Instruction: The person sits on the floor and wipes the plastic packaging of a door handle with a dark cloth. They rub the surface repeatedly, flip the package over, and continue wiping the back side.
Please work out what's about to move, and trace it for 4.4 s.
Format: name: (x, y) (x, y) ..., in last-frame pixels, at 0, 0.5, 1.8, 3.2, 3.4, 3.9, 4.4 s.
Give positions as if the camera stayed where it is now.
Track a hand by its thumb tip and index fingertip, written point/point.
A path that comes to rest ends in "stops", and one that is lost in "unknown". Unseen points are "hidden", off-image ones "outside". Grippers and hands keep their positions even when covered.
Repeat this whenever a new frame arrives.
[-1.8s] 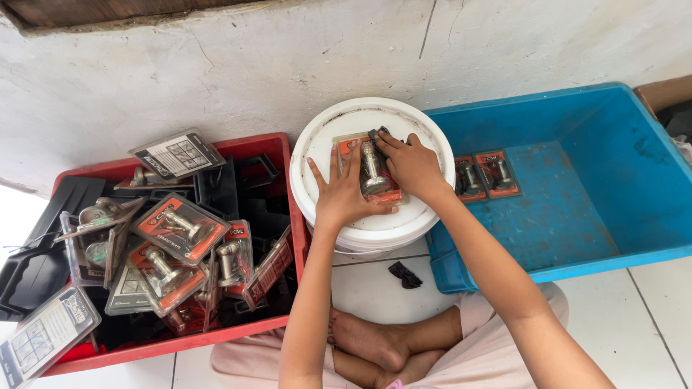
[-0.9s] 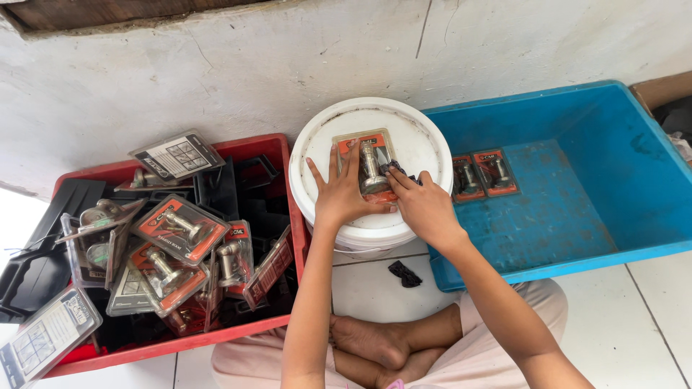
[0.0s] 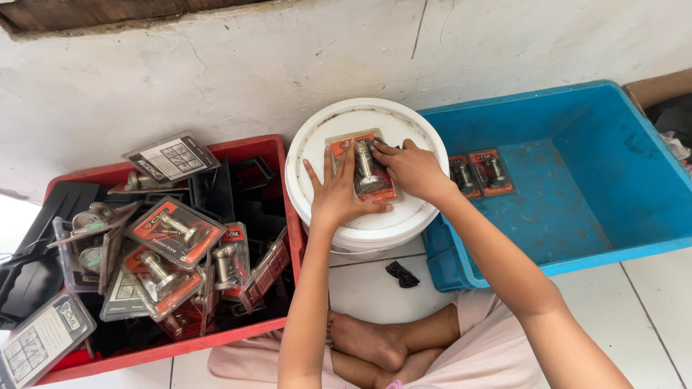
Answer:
dark patterned wiping cloth: (378, 147) (372, 139) (360, 147) (378, 150) (377, 139) (389, 172) (390, 169)
right hand: (394, 166)/(373, 154) (390, 159)/(371, 144) (379, 169)/(358, 155) (396, 169)/(377, 153) (396, 158)/(378, 144) (406, 194)/(386, 182) (406, 194)/(390, 180)

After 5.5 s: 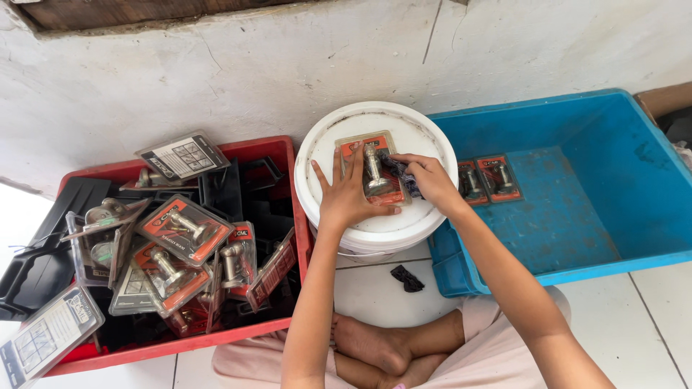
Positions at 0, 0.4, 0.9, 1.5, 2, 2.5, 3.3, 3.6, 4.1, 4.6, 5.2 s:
dark patterned wiping cloth: (400, 171) (388, 158) (402, 181) (391, 147) (390, 144) (403, 175) (389, 140) (393, 145) (395, 157) (387, 135) (408, 153)
left hand: (402, 214)/(361, 142) (402, 214)/(362, 143) (401, 215)/(363, 143) (404, 216)/(363, 144) (403, 215)/(364, 143) (402, 215)/(362, 144) (404, 216)/(363, 144) (405, 216)/(363, 144) (404, 217)/(363, 144) (411, 200)/(365, 144) (374, 190)/(367, 152)
right hand: (407, 167)/(390, 154) (399, 169)/(380, 161) (402, 196)/(391, 181) (405, 169)/(386, 158) (403, 166)/(385, 153) (414, 203)/(399, 186) (401, 162)/(385, 147) (403, 170)/(387, 153) (408, 181)/(387, 167) (399, 156)/(380, 141) (416, 177)/(403, 160)

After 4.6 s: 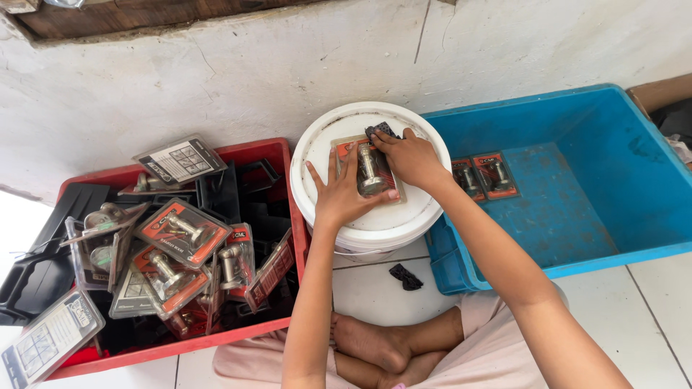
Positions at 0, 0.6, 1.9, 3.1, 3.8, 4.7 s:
dark patterned wiping cloth: (381, 133) (402, 151) (389, 144) (400, 158) stops
left hand: (403, 196)/(358, 142) (367, 188)/(360, 150) (382, 192)/(367, 142) (382, 197)/(361, 136) (380, 198)/(351, 133) (386, 182)/(349, 130)
right hand: (392, 153)/(373, 139) (410, 174)/(397, 157) (399, 165)/(383, 150) (408, 179)/(392, 165) (410, 186)/(395, 175) (408, 184)/(395, 172)

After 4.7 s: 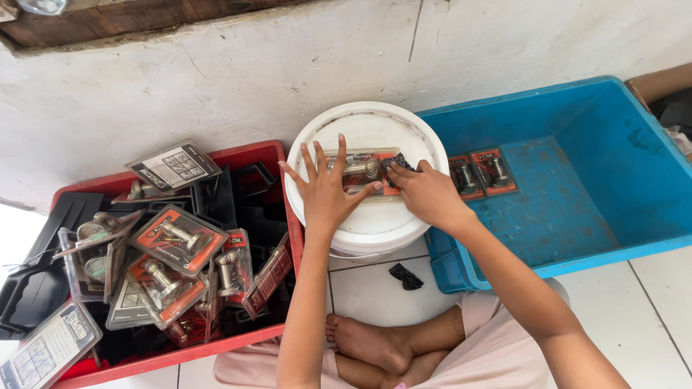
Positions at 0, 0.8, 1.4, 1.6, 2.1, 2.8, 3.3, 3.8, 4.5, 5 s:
dark patterned wiping cloth: (397, 164) (383, 195) (372, 206) (388, 196) (375, 153) (384, 170) (381, 156) (388, 184) (377, 143) (388, 181)
left hand: (382, 187)/(343, 134) (377, 173)/(328, 138) (384, 183)/(352, 133) (383, 186)/(345, 134) (380, 192)/(347, 136) (381, 188)/(347, 136) (379, 189)/(348, 137) (383, 194)/(350, 138) stops
right hand: (405, 187)/(391, 175) (388, 216)/(377, 200) (381, 233)/(360, 218) (411, 207)/(392, 203) (385, 180)/(376, 169) (396, 200)/(377, 188) (392, 185)/(376, 169) (399, 211)/(380, 199) (390, 167)/(373, 150) (406, 210)/(384, 196)

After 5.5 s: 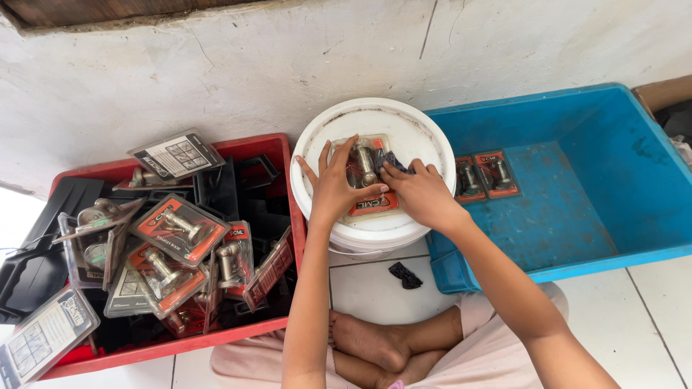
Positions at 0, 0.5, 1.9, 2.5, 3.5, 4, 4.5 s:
orange blister pack with metal door hardware: (363, 176) (363, 175) (367, 155) (363, 169) stops
dark patterned wiping cloth: (390, 164) (388, 162) (405, 169) (407, 179) (405, 164) (394, 141) (404, 166)
left hand: (392, 192)/(357, 135) (389, 191)/(356, 135) (363, 163)/(356, 145) (363, 158)/(358, 160) (362, 160)/(362, 152) stops
right hand: (405, 189)/(385, 177) (402, 192)/(384, 176) (418, 184)/(405, 175) (421, 191)/(405, 186) (420, 189)/(399, 175) (407, 164)/(392, 150) (408, 180)/(399, 169)

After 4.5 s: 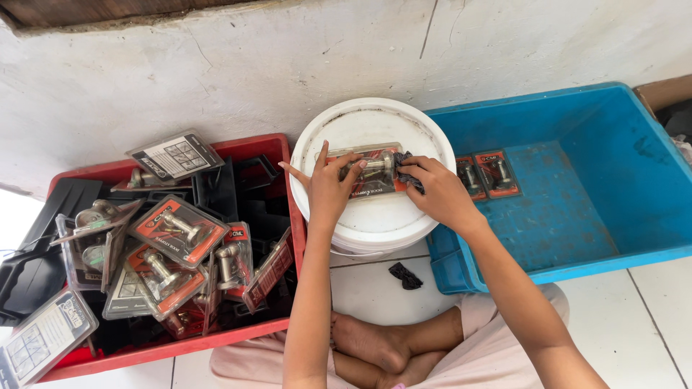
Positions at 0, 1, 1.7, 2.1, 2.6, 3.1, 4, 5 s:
dark patterned wiping cloth: (405, 169) (405, 168) (388, 139) (399, 169) (408, 198) (384, 159) (378, 143) (404, 193)
left hand: (363, 160)/(361, 158) (364, 162)/(361, 159) (367, 159)/(368, 154) (357, 155)/(356, 140) (393, 191)/(365, 136) (391, 194)/(364, 138) stops
right hand: (409, 182)/(400, 172) (419, 189)/(404, 181) (405, 157)/(390, 150) (408, 186)/(402, 181) (425, 198)/(406, 194) (382, 167)/(380, 160) (395, 166)/(375, 148) (412, 191)/(387, 185)

